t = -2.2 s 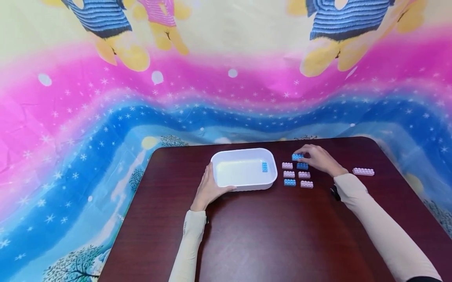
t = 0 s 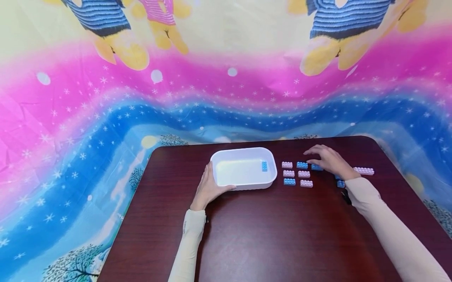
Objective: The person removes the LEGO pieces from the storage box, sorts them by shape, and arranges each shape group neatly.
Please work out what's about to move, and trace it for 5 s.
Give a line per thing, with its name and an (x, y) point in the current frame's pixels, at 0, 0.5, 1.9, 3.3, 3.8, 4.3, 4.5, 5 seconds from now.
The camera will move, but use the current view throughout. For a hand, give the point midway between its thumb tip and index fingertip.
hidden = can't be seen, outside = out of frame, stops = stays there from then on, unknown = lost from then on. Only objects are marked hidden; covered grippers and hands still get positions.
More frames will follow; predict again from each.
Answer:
blue 2x4 LEGO brick: (264, 166) (264, 166) (264, 166) (262, 168) (261, 166) (269, 159) (275, 156) (297, 157)
right hand: (309, 158) (288, 155) (265, 166) (264, 168) (264, 166) (270, 160) (277, 157) (298, 157)

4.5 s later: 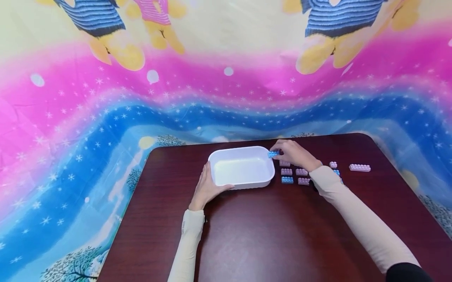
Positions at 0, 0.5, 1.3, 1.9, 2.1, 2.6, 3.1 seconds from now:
blue 2x4 LEGO brick: (273, 154) (294, 155) (317, 170) stops
right hand: (274, 156) (295, 156) (319, 170) (319, 174) (319, 174) (320, 172) (316, 166)

